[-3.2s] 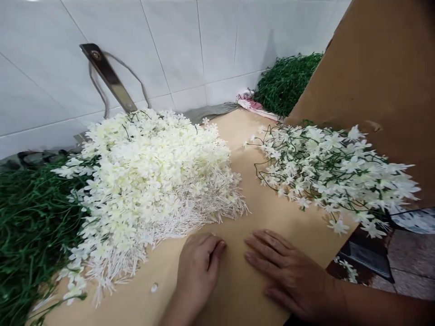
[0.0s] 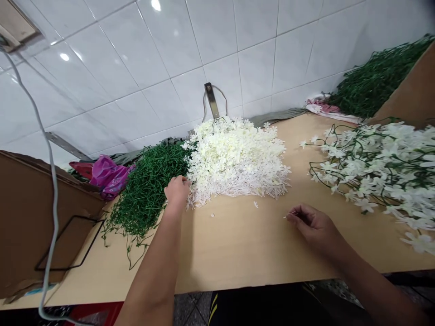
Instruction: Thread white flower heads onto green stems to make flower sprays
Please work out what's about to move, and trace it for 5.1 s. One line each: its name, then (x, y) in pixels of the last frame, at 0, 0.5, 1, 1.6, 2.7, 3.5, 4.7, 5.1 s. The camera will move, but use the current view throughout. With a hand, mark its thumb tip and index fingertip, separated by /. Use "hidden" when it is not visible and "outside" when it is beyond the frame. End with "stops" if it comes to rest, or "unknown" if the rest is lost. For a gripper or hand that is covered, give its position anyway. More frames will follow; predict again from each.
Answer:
white flower head: hidden (187, 180) (192, 185) (211, 194) (221, 196) (218, 204) stops
thin white stamen: (287, 216) (286, 216) (286, 215) (219, 200) (223, 194) hidden hidden hidden
left hand: (189, 182)/(188, 182) (187, 179)/(184, 179) (192, 184)/(190, 183) (210, 193)/(207, 187) (220, 195)/(219, 192) (220, 201)/(219, 202) (154, 165)/(153, 162) (163, 175)/(163, 177)
right hand: (287, 215)/(289, 219) (286, 214)/(288, 219) (286, 215)/(289, 217) (220, 203)/(224, 202) (223, 193)/(223, 194) (216, 204)/(223, 201) (214, 209)/(220, 210) (216, 204)/(223, 205)

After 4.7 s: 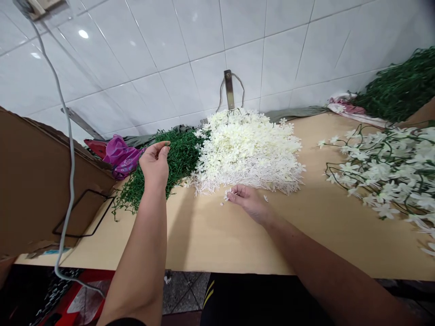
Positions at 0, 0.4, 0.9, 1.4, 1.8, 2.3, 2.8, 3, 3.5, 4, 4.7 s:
white flower head: (227, 195) (229, 193) (229, 192) (229, 190) (227, 190) (230, 186) (229, 191) (229, 194) (230, 193) (225, 200) (232, 197)
forked green stem: hidden hidden hidden hidden hidden (206, 168) (233, 174) (229, 172) (228, 176) (223, 180) (225, 184)
left hand: (170, 145)/(169, 143) (177, 156)/(176, 160) (172, 153)/(169, 153) (162, 142)/(158, 144) (160, 140)/(156, 141) (190, 159)/(187, 161) (218, 167)/(214, 169) (208, 164)/(204, 167) (157, 158)/(156, 161) (221, 176)/(223, 180) (226, 183)/(227, 190)
right hand: (226, 195)/(231, 197) (228, 191)/(234, 193) (228, 192)/(233, 193) (227, 191)/(232, 194) (226, 191)/(231, 194) (231, 186)/(234, 189) (228, 188)/(233, 192) (226, 190)/(233, 193) (228, 191)/(236, 193) (223, 200)/(229, 201) (232, 198)/(234, 199)

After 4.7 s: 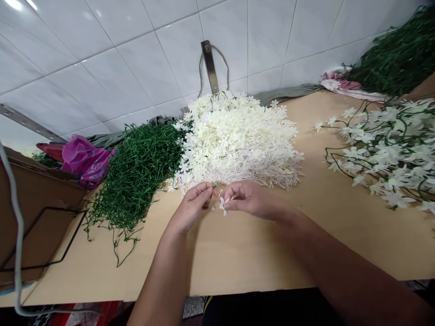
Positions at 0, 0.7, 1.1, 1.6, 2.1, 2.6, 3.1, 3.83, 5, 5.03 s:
white flower head: (223, 205) (223, 193) (223, 194) (223, 195) (224, 197) (225, 192) (225, 196) (233, 190) (249, 250) (249, 250)
forked green stem: (213, 189) (203, 222) (203, 223) (206, 223) (208, 226) (209, 221) (211, 223) (217, 195) (218, 245) (218, 245)
left hand: (215, 188)/(216, 196) (219, 191)/(217, 203) (222, 194)/(217, 205) (225, 194)/(220, 204) (229, 195)/(224, 205) (225, 191)/(223, 203) (228, 193)/(221, 205) (213, 201)/(218, 189) (215, 221)/(219, 221) (215, 218)/(218, 215)
right hand: (223, 208)/(226, 207) (222, 191)/(230, 194) (223, 194)/(229, 197) (223, 195)/(228, 196) (222, 198)/(228, 198) (225, 191)/(230, 190) (220, 196)/(228, 196) (228, 186)/(235, 186) (223, 175)/(220, 178) (223, 173)/(221, 177)

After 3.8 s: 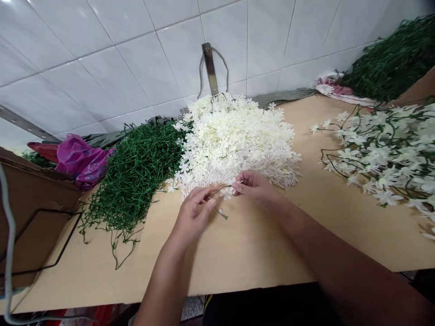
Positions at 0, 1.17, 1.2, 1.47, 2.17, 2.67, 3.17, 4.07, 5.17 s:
white flower head: (235, 189) (251, 248) stops
forked green stem: (219, 195) (220, 243) stops
white flower head: hidden hidden hidden hidden hidden hidden (192, 165) (228, 181) (222, 179)
left hand: (216, 200)/(221, 189) (218, 220)/(221, 220) (217, 217)/(221, 214) (215, 183)/(212, 177) (213, 176)/(209, 176) (210, 176)/(207, 176) (195, 163)/(193, 163) (234, 185)/(225, 183) (223, 180)/(219, 183)
right hand: (231, 185)/(237, 185) (224, 175)/(221, 178) (225, 173)/(222, 177) (228, 174)/(226, 177) (228, 171)/(227, 162) (223, 179)/(225, 181) (227, 174)/(230, 176) (227, 175)/(227, 175) (226, 177)/(225, 177)

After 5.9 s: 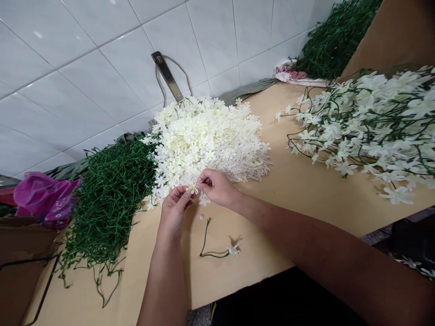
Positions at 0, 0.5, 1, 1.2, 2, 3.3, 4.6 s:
right hand: (197, 185)/(198, 186) (199, 188)/(198, 191) (197, 185)/(198, 187) (198, 186)/(199, 188) (192, 190)/(197, 183) (185, 193)/(193, 191) (194, 199)/(194, 189)

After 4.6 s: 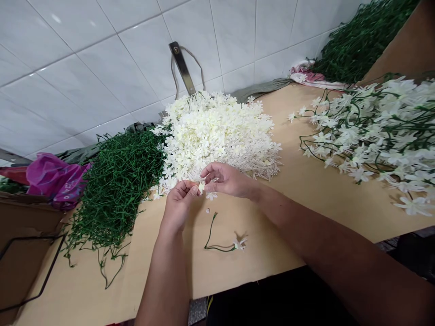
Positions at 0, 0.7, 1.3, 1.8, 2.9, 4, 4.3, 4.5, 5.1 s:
white flower head: (239, 244) (239, 244) (217, 250) (218, 234) (203, 248) (200, 246) (201, 245) (203, 244) (200, 247)
forked green stem: (209, 244) (209, 244) (204, 242) (199, 228) (191, 239) stops
white flower head: (201, 187) (201, 192) (208, 186) (203, 199) (198, 207) (197, 204) (199, 203) (200, 203) (201, 207)
left hand: (202, 186)/(198, 188) (204, 193)/(200, 194) (208, 210)/(207, 211) (203, 203)/(201, 207) (202, 207)/(199, 212) (198, 204)/(196, 210) (199, 202)/(197, 213) (199, 202)/(199, 213) (198, 204)/(198, 216)
right hand: (204, 191)/(204, 182) (199, 192)/(204, 189) (204, 190)/(209, 189) (201, 199)/(206, 198) (197, 207)/(205, 205) (197, 207)/(202, 206) (201, 205)/(204, 203) (202, 206)/(204, 203) (202, 210)/(205, 206)

